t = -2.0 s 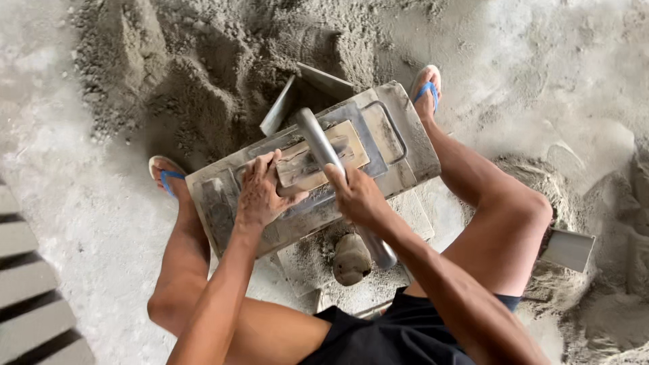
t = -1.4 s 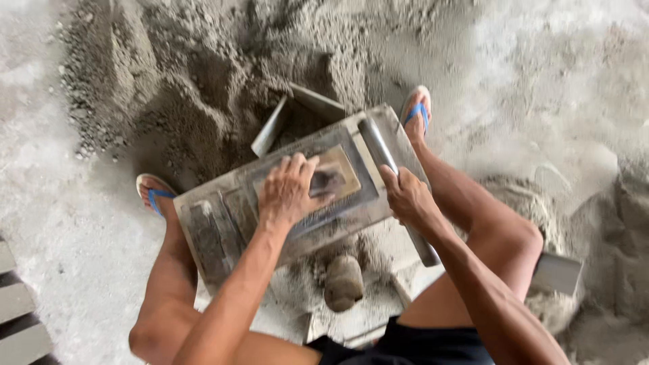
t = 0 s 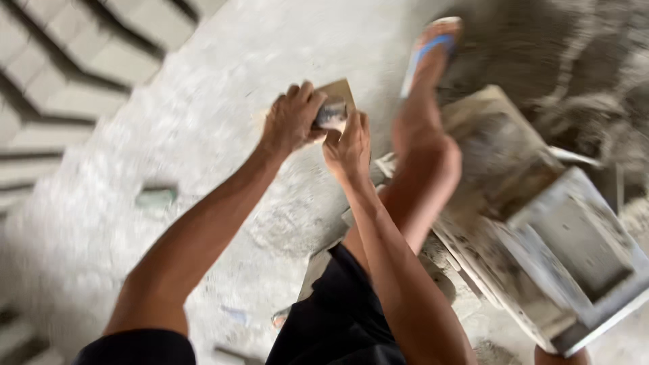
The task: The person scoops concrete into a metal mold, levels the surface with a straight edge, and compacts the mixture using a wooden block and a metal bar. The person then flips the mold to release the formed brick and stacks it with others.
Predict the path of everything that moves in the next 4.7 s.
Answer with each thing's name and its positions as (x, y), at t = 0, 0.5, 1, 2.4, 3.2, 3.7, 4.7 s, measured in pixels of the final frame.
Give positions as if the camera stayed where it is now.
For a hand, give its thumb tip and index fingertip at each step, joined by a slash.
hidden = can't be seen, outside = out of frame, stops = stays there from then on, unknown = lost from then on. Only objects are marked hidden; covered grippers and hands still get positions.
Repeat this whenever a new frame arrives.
light wooden press block with handle: (322, 109) (268, 169) hidden hidden hidden hidden hidden
left hand: (323, 141)/(322, 107) (329, 142)/(325, 118) (615, 248)/(626, 221) outside outside outside (601, 170)/(626, 149)
right hand: (341, 142)/(344, 112) (326, 143)/(327, 114) (613, 292)/(648, 293) outside outside outside outside

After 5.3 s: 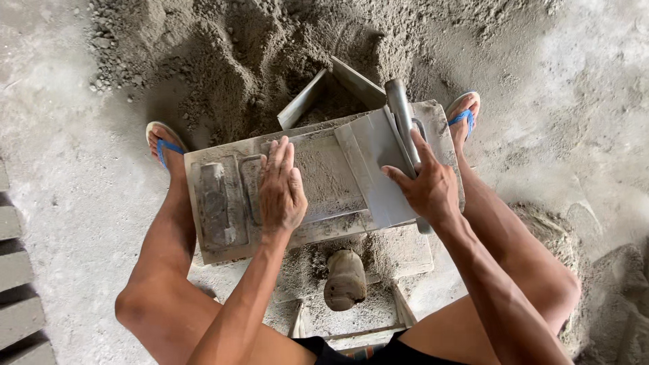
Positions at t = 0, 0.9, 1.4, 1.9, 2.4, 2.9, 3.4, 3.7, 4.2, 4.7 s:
flat metal scoop: (380, 169) (362, 152) (394, 149) (391, 175) (434, 151) (401, 186) (336, 199) (420, 188) (630, 277) (609, 286)
left hand: (296, 177)/(294, 150) (293, 177)/(289, 149) (214, 196)/(211, 163) (293, 177)/(289, 149) (296, 171)/(296, 144) (323, 172)/(329, 146) (277, 207)/(273, 171) (305, 220)/(306, 186) (622, 266)/(633, 248) (589, 246)/(578, 239)
right hand: (389, 174)/(418, 138) (369, 155)/(371, 133) (369, 169)/(394, 165) (392, 183)/(426, 155) (426, 153)/(448, 144) (404, 197)/(428, 200) (353, 205)/(373, 184) (440, 198)/(473, 170) outside outside

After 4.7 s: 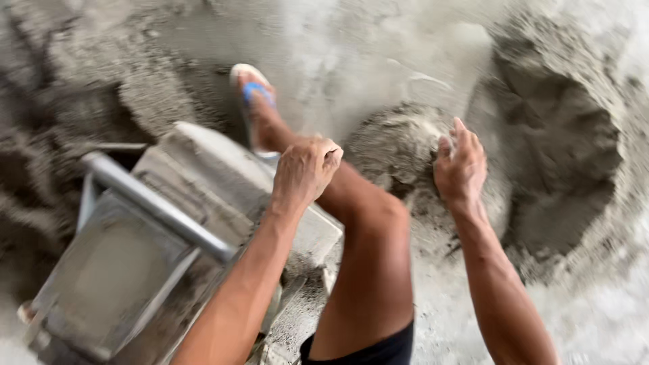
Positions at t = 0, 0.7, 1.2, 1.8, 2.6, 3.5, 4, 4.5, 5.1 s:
metal bar: (160, 208) (160, 208) (160, 208) (156, 209) (167, 254) (96, 340) (68, 331) (125, 322) (101, 329)
dark gray press block with handle: hidden (74, 352) (53, 361) (121, 261) (122, 259) (120, 279) (109, 276) (111, 282) (103, 278)
flat metal scoop: (448, 144) hidden hidden (463, 187) stops
left hand: (340, 158)/(341, 153) (54, 356)/outside outside (126, 284)/(94, 266) (129, 272)/(95, 246) (123, 321)/(64, 293) (122, 324)/(65, 296) (120, 324)/(62, 296) (116, 324)/(61, 296)
right hand: (443, 147)/(452, 133) (59, 351)/(52, 340) (192, 209)/(207, 194) (189, 207)/(207, 205) (164, 239)/(183, 211) (53, 317)/(100, 319) (48, 329)/(99, 315) (83, 315)/(130, 311) (73, 322)/(113, 316)

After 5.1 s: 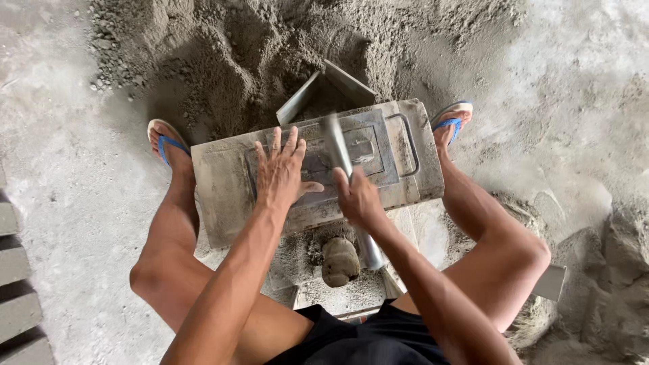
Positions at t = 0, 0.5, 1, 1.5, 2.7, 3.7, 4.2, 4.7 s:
metal bar: (353, 191) (355, 191) (431, 162) (416, 146) stops
metal brick mold with handles: (324, 160) (324, 160) (335, 164) (335, 169) (339, 223) (351, 268) (336, 247) (336, 247)
dark gray press block with handle: (324, 158) (327, 160) (334, 158) (334, 165) (337, 223) (373, 334) (360, 270) (382, 269)
fresh concrete brick: hidden hidden hidden hidden hidden (365, 300) (350, 258) (350, 258)
left hand: (325, 194)/(302, 149) (325, 193)/(304, 147) (255, 145)/(250, 150) (255, 152)/(256, 164) (287, 156)/(288, 168) (294, 245)/(296, 240) (352, 273)/(342, 263) (386, 296)/(374, 262)
right hand: (341, 173)/(343, 187) (342, 173)/(343, 193) (416, 142)/(423, 161) (417, 139)/(418, 132) (425, 228)/(420, 225) (408, 250)/(409, 257) (418, 263)/(408, 252) (409, 293)/(405, 274)

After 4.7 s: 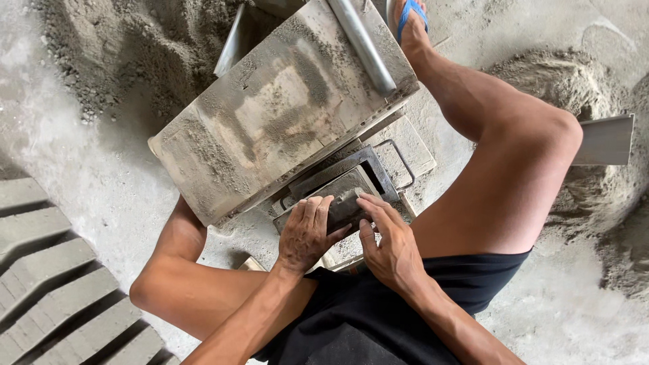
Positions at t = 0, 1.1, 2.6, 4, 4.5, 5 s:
dark gray press block with handle: (340, 205) (174, 170) hidden hidden hidden hidden
fresh concrete brick: (335, 188) (335, 188) outside outside outside outside
dark rectangular base board: hidden (275, 217) outside hidden outside outside
left hand: (356, 232)/(333, 199) (198, 172)/(169, 179) outside unknown
right hand: (364, 224)/(357, 203) (181, 160)/(162, 150) unknown

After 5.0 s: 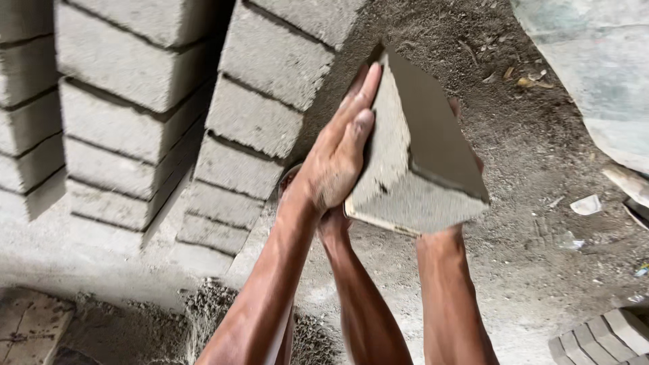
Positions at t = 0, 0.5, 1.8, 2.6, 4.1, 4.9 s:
fresh concrete brick: (418, 152) (424, 71) (411, 55) (406, 62) (406, 62) hidden
dark rectangular base board: (383, 222) (384, 143) (387, 126) (374, 120) hidden outside
left hand: (368, 117)/(376, 70) (367, 51)/(375, 16) (361, 38)/(366, 28) (345, 77)/(349, 61) unknown
right hand: (471, 154)/(453, 110) (459, 93)/(438, 52) (439, 51)/(400, 38) (406, 134)/(400, 123) unknown

